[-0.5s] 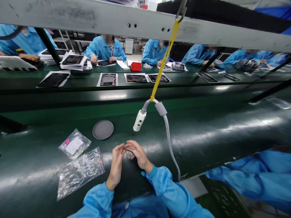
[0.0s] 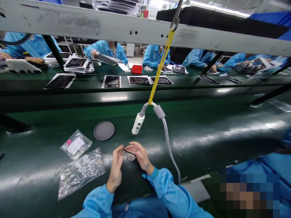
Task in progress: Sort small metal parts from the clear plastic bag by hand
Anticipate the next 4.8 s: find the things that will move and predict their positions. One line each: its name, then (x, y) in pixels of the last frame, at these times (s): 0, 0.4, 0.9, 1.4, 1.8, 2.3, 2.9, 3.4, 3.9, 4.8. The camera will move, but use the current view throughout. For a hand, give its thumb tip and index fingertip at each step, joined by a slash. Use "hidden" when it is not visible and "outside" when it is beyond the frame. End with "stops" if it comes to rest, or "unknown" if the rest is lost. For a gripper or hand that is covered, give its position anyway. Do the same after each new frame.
large clear plastic bag of metal parts: (82, 173) (82, 173) (82, 173) (82, 173) (82, 173) (82, 173) (82, 173) (79, 170) (81, 172) (93, 168)
left hand: (121, 155)/(122, 147) (127, 155)/(128, 146) (132, 153)/(130, 148) (126, 154)/(129, 149) (129, 164)/(133, 150) (128, 164)/(132, 148) (130, 163)/(127, 150) (93, 172)/(98, 167) (93, 158)/(99, 160) (117, 193)/(122, 188)
right hand: (137, 152)/(130, 144) (142, 149)/(134, 143) (147, 145)/(136, 141) (148, 148)/(139, 142) (143, 155)/(137, 145) (142, 160)/(140, 147) (133, 170)/(135, 146) (141, 160)/(138, 158) (133, 168)/(129, 151) (140, 211)/outside

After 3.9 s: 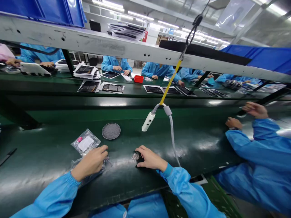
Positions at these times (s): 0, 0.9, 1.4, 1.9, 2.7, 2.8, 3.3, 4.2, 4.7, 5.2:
large clear plastic bag of metal parts: (90, 168) (102, 164) (102, 164) (102, 164) (100, 164) (99, 164) (102, 162) (113, 162) (108, 161) (108, 161)
left hand: (101, 156)/(106, 158) (125, 188)/(130, 183) (133, 191)/(138, 189) (126, 179)/(130, 172) (111, 171)/(113, 173) (105, 173)/(108, 174) (114, 167)/(117, 168) (110, 163)/(106, 152) (140, 182)/(137, 165) (142, 162)/(136, 151)
right hand: (138, 167)/(133, 151) (146, 206)/(144, 216) (142, 190)/(133, 200) (141, 194)/(135, 204) (125, 173)/(121, 170) (123, 175)/(119, 173) (129, 187)/(126, 187) (134, 190)/(130, 188) (142, 214)/(140, 217) (139, 182)/(127, 192)

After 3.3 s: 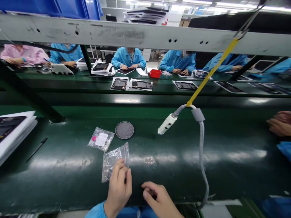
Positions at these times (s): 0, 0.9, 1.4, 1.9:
large clear plastic bag of metal parts: (115, 162) (126, 161) (121, 160) (121, 160)
left hand: (127, 169)/(130, 171) (123, 162)/(119, 150) (154, 189)/(152, 170) (157, 166)/(151, 154)
right hand: (142, 192)/(138, 190) (147, 197)/(142, 192) outside (152, 188)/(139, 195)

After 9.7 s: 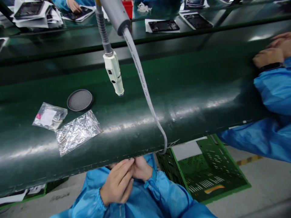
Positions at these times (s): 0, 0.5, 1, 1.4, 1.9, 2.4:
pile of small metal parts: hidden hidden (133, 166) (137, 155) (112, 122) (108, 126)
left hand: (128, 177)/(135, 171) (127, 174)/(133, 171) (129, 180)/(130, 174) (90, 128)/(100, 124) (91, 130)/(93, 135) (90, 138)/(91, 139)

